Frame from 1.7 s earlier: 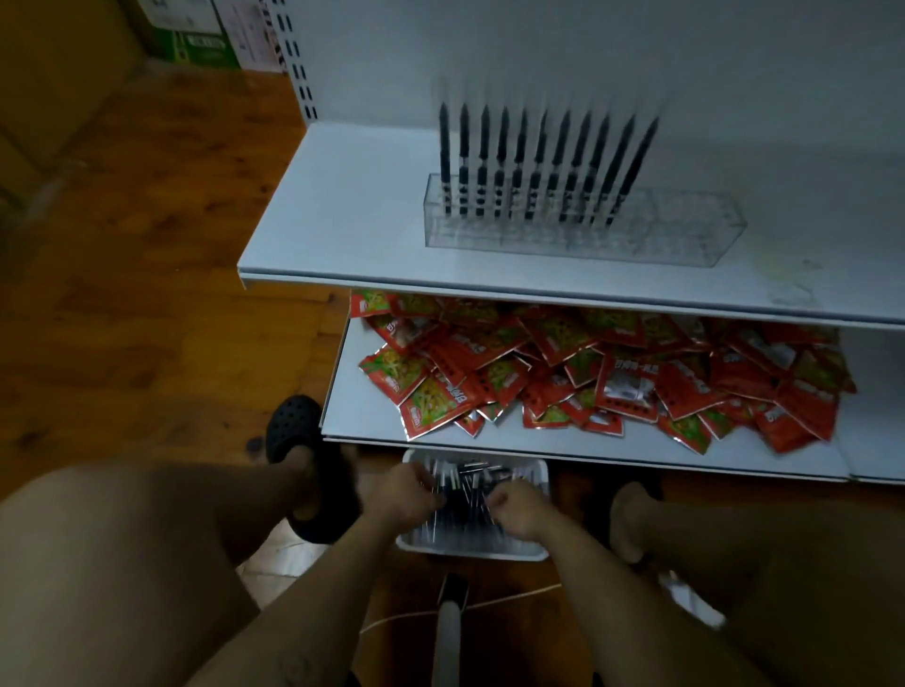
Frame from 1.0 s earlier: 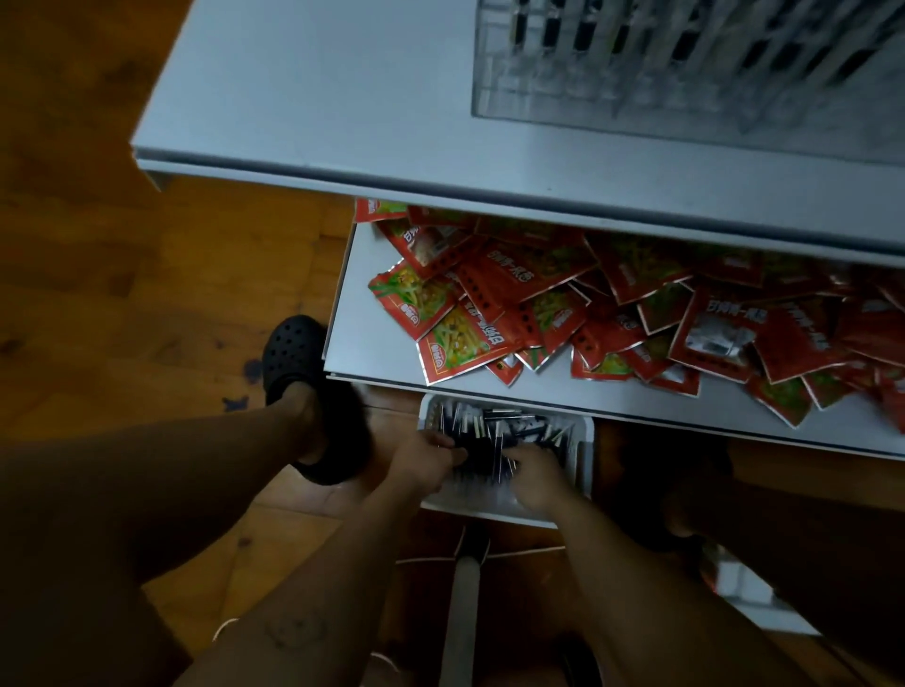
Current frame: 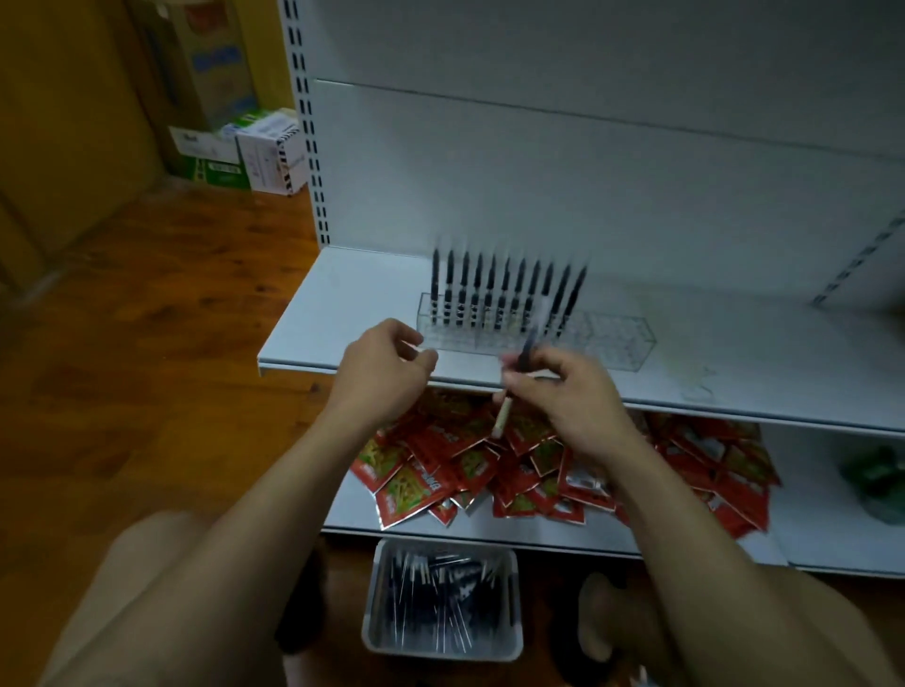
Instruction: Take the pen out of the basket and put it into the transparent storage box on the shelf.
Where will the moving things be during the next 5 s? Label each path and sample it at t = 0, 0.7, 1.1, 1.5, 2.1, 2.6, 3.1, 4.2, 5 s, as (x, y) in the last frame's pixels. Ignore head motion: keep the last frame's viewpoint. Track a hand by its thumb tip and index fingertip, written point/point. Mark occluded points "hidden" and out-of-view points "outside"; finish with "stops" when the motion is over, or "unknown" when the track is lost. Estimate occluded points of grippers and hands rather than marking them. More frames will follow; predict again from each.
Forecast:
black pen with clear cap: (519, 371) (623, 257) (598, 292) (584, 301) stops
black pen with clear cap: hidden hidden hidden hidden hidden hidden hidden (452, 577) (544, 361)
left hand: (437, 344)/(421, 334) (459, 301)/(411, 279) (457, 304)/(414, 285) (457, 302)/(417, 284) (455, 370)/(417, 352) (432, 539)/(415, 519) (417, 608)/(406, 604) (425, 546)/(414, 548) (455, 341)/(421, 322)
right hand: (504, 378)/(502, 361) (608, 265)/(618, 253) (590, 297)/(591, 289) (579, 309)/(580, 304) (554, 354)/(565, 325) (472, 533)/(474, 528) (447, 633)/(442, 646) (457, 598)/(444, 575) (549, 338)/(561, 322)

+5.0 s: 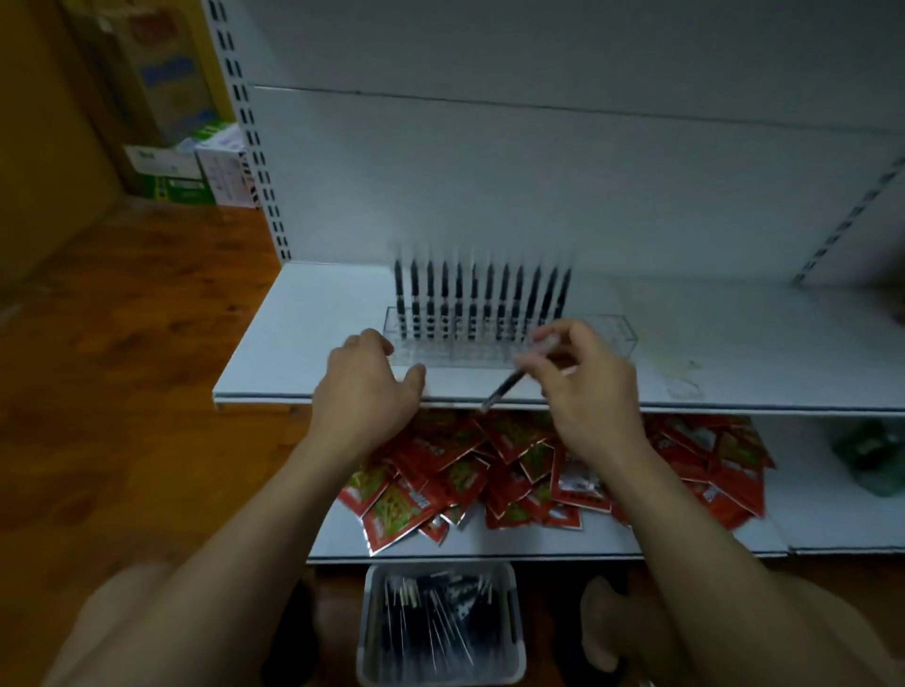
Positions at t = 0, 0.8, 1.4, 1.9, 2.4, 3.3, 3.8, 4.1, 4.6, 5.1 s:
black pen with clear cap: (519, 374) (587, 287) (570, 306) (570, 306) (570, 306) hidden hidden (387, 610) (425, 571) (495, 441)
black pen with clear cap: hidden hidden hidden hidden hidden hidden hidden (400, 649) (431, 575) (496, 439)
left hand: (422, 360)/(385, 341) (447, 313)/(405, 316) (402, 336)/(348, 314) (418, 481)/(401, 482) (392, 564)/(380, 563) (363, 617)/(368, 622) (361, 607)/(362, 618) (358, 611)/(362, 616) (390, 527)/(382, 536) (419, 388)/(408, 388)
right hand: (520, 351)/(532, 332) (601, 249)/(606, 235) (592, 315)/(584, 287) (469, 500)/(461, 504) (455, 616)/(457, 626) (410, 680)/outside (382, 657)/(398, 672) (382, 653)/(391, 667) (420, 565)/(426, 579) (493, 403)/(494, 395)

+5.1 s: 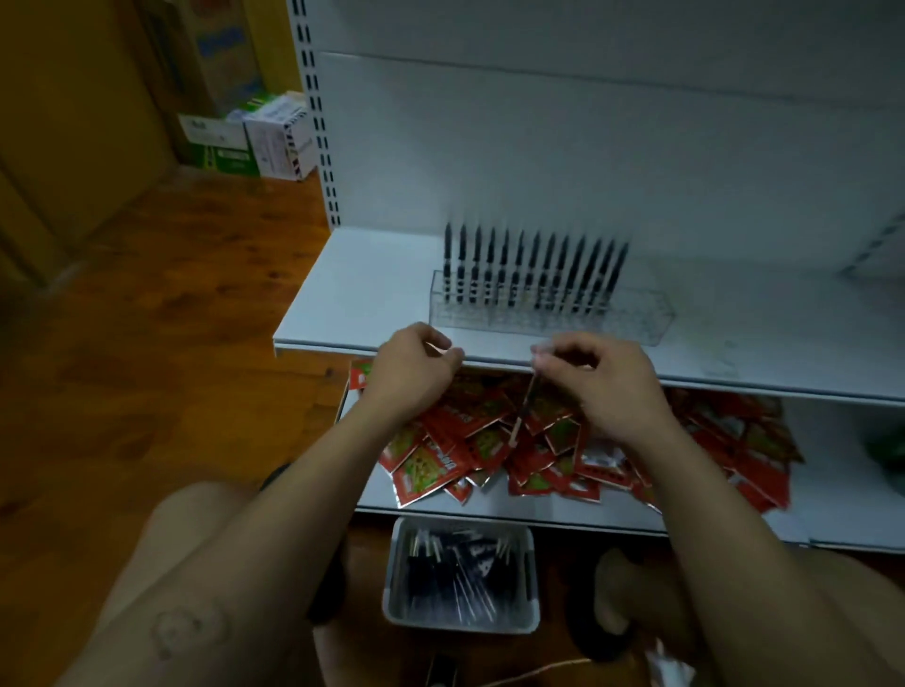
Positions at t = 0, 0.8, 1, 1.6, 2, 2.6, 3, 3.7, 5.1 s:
black pen with clear cap: (527, 401) (608, 281) stops
black pen with clear cap: (527, 401) (651, 248) (653, 251) (623, 283) stops
black pen with clear cap: hidden hidden hidden hidden hidden hidden hidden (465, 577) (670, 239)
left hand: (462, 344)/(451, 344) (491, 277)/(447, 271) (482, 280)/(438, 269) (482, 280)/(438, 269) (469, 306)/(409, 285) (441, 517)/(426, 514) (434, 602)/(432, 614) (425, 558)/(430, 561) (490, 279)/(434, 272)
right hand: (534, 357)/(534, 351) (671, 203)/(690, 189) (678, 205)/(697, 193) (651, 262)/(645, 221) (585, 303)/(574, 290) (470, 512)/(466, 525) (472, 619)/(468, 633) (467, 592)/(457, 594) (686, 208)/(705, 184)

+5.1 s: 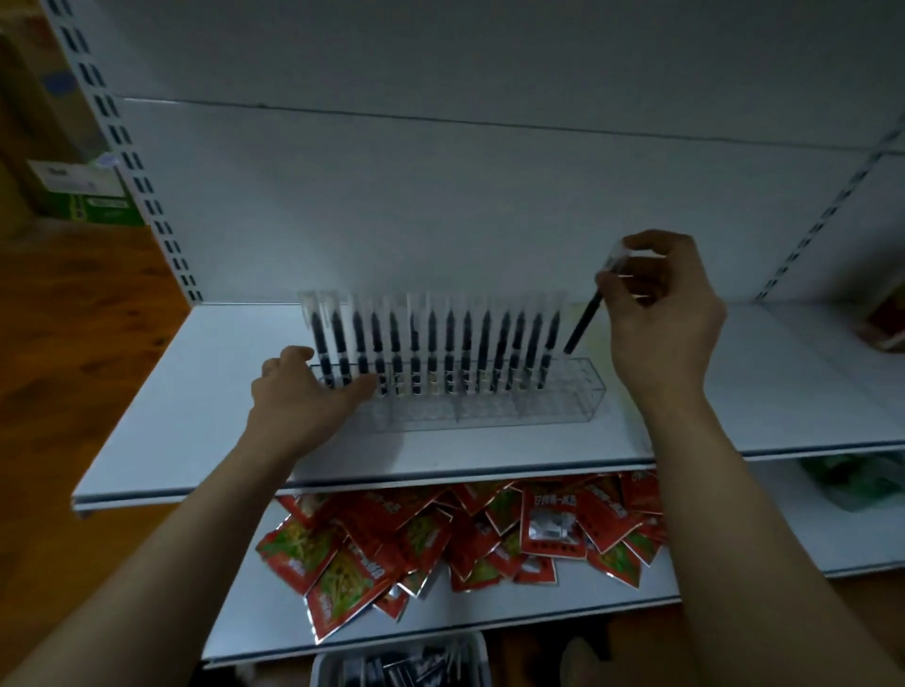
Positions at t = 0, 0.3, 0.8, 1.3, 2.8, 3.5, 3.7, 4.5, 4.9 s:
black pen with clear cap: (594, 303) (564, 345) stops
black pen with clear cap: hidden hidden hidden hidden outside (472, 510) (553, 403) (579, 342) (578, 350)
left hand: (384, 368)/(318, 355) (378, 370)/(336, 372) (343, 398)/(268, 360) (371, 570)/(350, 553) (350, 675)/(348, 686) (348, 475)/(339, 465) (345, 415)/(324, 400) (366, 370)/(319, 356) (344, 398)/(276, 371)
right hand: (607, 270)/(626, 243) (577, 303)/(579, 289) (596, 351)/(593, 307) (409, 572)/(405, 539) outside/(423, 675) (474, 486)/(479, 472) (577, 358)/(615, 330) (598, 308)/(588, 286) (608, 362)/(616, 305)

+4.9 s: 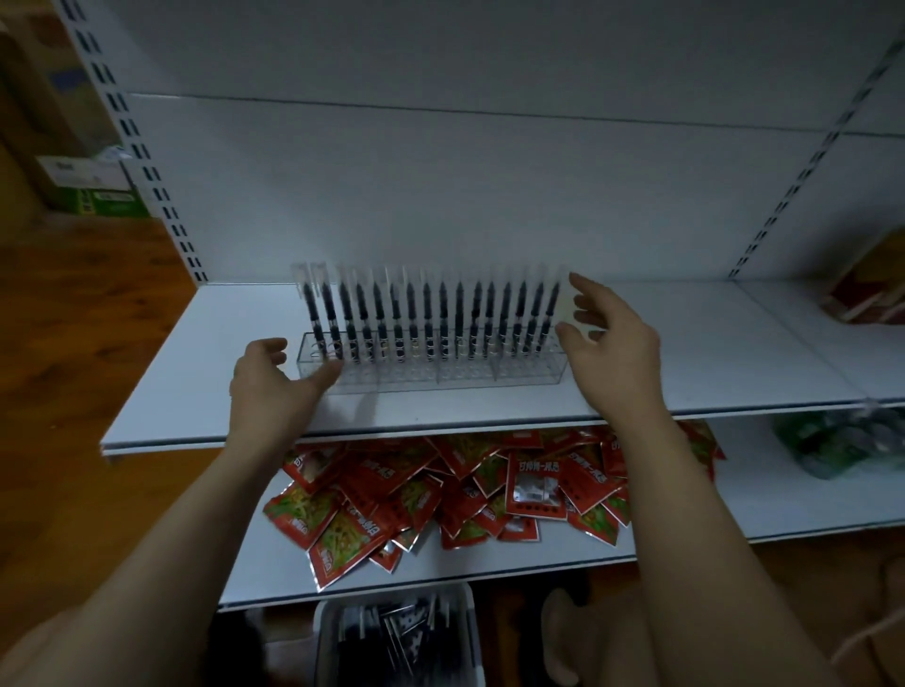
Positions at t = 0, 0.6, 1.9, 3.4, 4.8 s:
black pen with clear cap: hidden hidden (416, 671) (343, 290) (330, 328)
left hand: (339, 356)/(280, 335) (369, 567)/(349, 562) (351, 652)/(353, 661) (307, 336)/(299, 361) (301, 447)/(294, 471)
right hand: (564, 322)/(572, 272) (389, 577)/(388, 557) outside (311, 242)/(329, 218) (335, 438)/(323, 418)

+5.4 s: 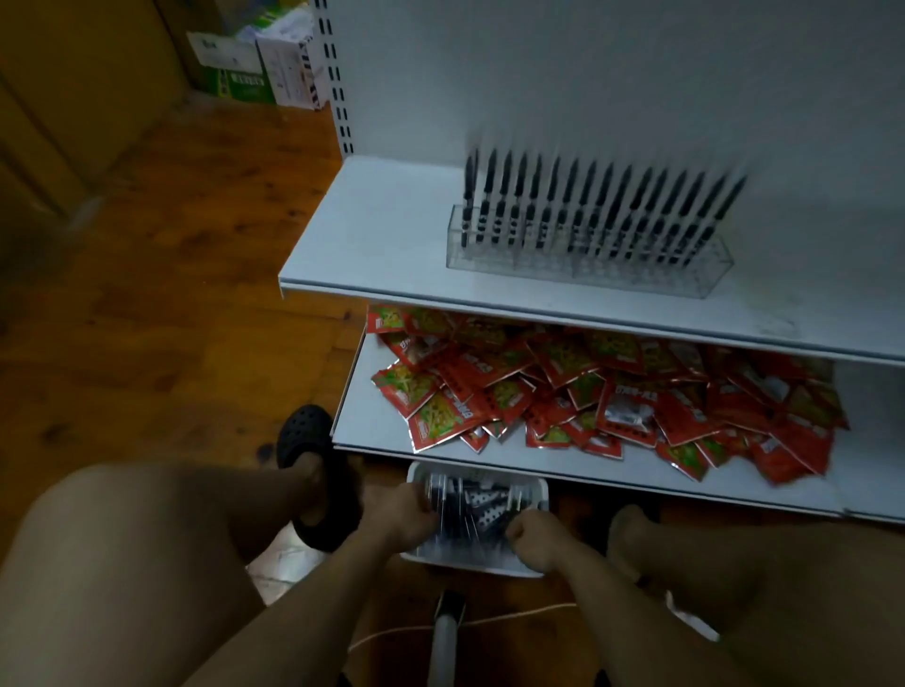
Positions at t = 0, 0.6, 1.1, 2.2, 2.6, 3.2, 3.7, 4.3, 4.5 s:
black pen with clear cap: hidden hidden (470, 509) (568, 151) (507, 132) (486, 201) stops
left hand: (441, 515)/(430, 529) (417, 529)/(418, 538) (441, 491)/(433, 492) (450, 220)/(440, 216) (453, 192)/(444, 195) (455, 199)/(443, 201) (457, 291)/(449, 282) (435, 499)/(428, 494) (452, 479)/(444, 476)
right hand: (526, 543)/(529, 555) (464, 534)/(453, 517) (468, 511)/(462, 505) (541, 150)/(569, 94) (498, 121)/(526, 23) (504, 184)/(511, 94) (505, 314)/(502, 261) (540, 529)/(517, 525) (519, 530)/(514, 526)

